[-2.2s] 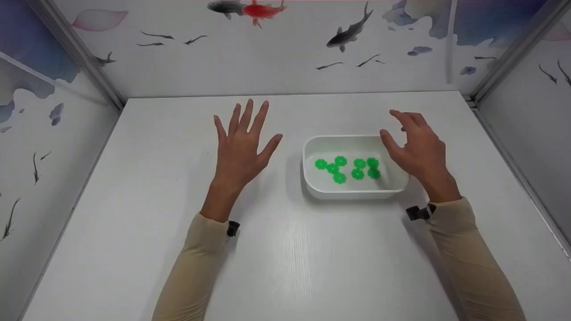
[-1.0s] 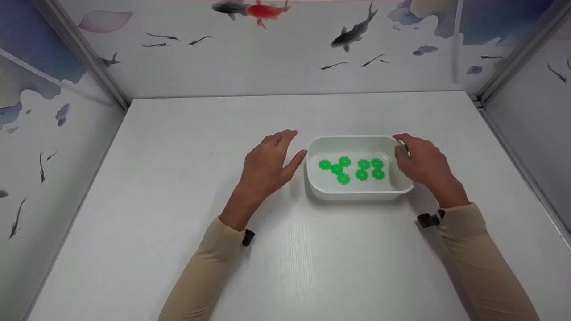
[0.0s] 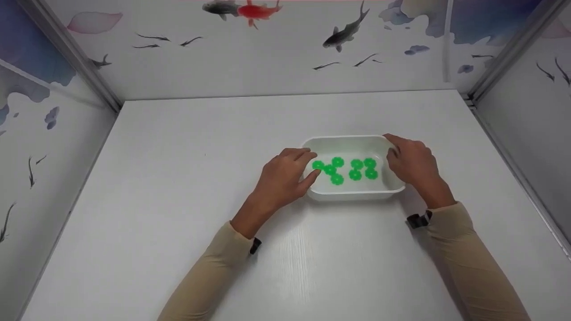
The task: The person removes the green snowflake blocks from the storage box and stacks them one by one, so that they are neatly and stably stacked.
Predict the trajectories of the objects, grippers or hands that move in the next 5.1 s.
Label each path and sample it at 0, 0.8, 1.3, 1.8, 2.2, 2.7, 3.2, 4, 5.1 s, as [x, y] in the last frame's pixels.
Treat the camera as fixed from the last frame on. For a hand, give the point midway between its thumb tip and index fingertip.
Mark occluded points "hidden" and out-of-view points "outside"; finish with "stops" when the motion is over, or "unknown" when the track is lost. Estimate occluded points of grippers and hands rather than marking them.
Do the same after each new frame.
green snowflake block: [337, 179] [337, 179] [337, 179] [337, 178] [338, 181] [338, 181] [338, 177] [339, 174] [341, 166]
left hand: [321, 165] [345, 176] [345, 179] [341, 182] [343, 183] [343, 183] [345, 179] [347, 176] [352, 168]

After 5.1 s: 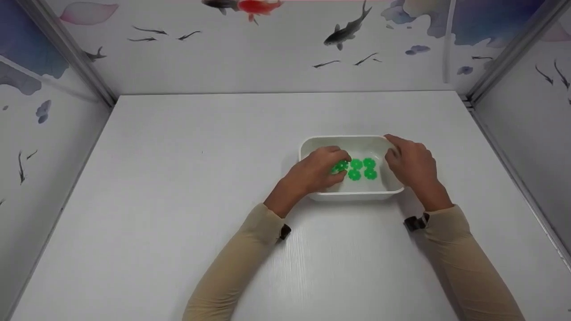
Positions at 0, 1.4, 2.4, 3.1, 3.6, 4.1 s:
green snowflake block: [342, 166] [321, 154] [290, 157] [276, 162] [269, 164] [263, 167]
left hand: [352, 168] [332, 158] [301, 160] [288, 164] [281, 165] [275, 170]

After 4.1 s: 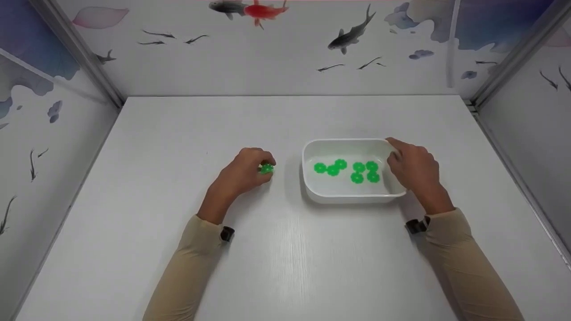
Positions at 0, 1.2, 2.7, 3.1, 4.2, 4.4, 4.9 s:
left hand: [278, 171] [277, 178] [292, 168] [304, 168] [322, 166] [328, 166] [335, 167]

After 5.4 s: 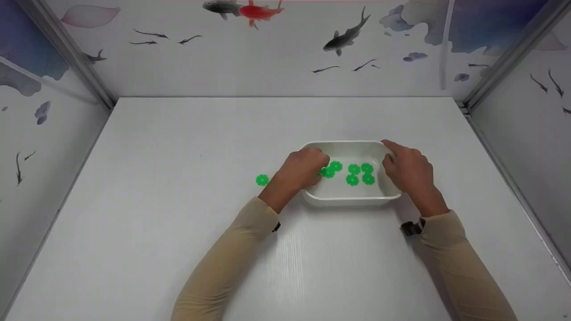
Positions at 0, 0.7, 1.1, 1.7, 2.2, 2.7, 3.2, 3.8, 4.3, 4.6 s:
left hand: [324, 172] [323, 168] [324, 168] [325, 171] [328, 170] [331, 169] [332, 165] [334, 163] [332, 163] [329, 165]

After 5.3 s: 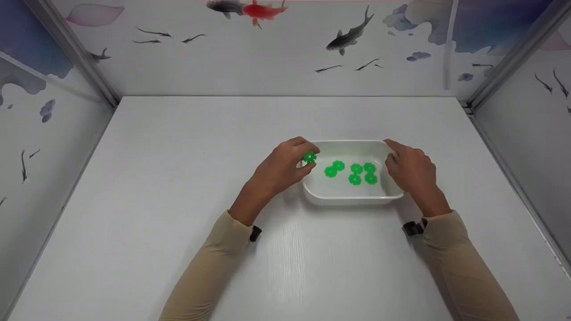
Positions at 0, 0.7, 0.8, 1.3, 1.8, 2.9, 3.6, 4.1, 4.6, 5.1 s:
green snowflake block: [310, 157] [296, 158] [294, 158] [288, 158] [279, 161] [263, 173] stops
left hand: [321, 161] [307, 162] [305, 162] [299, 162] [290, 165] [274, 176] stops

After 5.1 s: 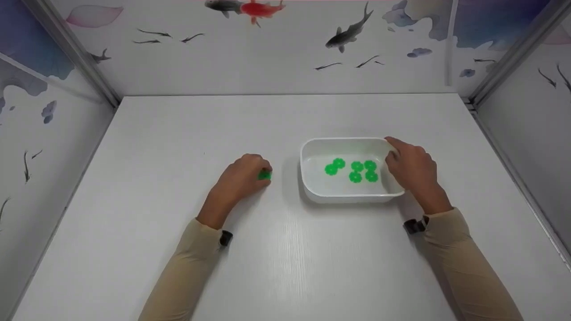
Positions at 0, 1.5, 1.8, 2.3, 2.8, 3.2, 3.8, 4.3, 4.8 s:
left hand: [274, 178] [273, 162] [281, 156] [302, 160] [314, 164] [319, 163] [328, 163] [336, 162] [340, 163]

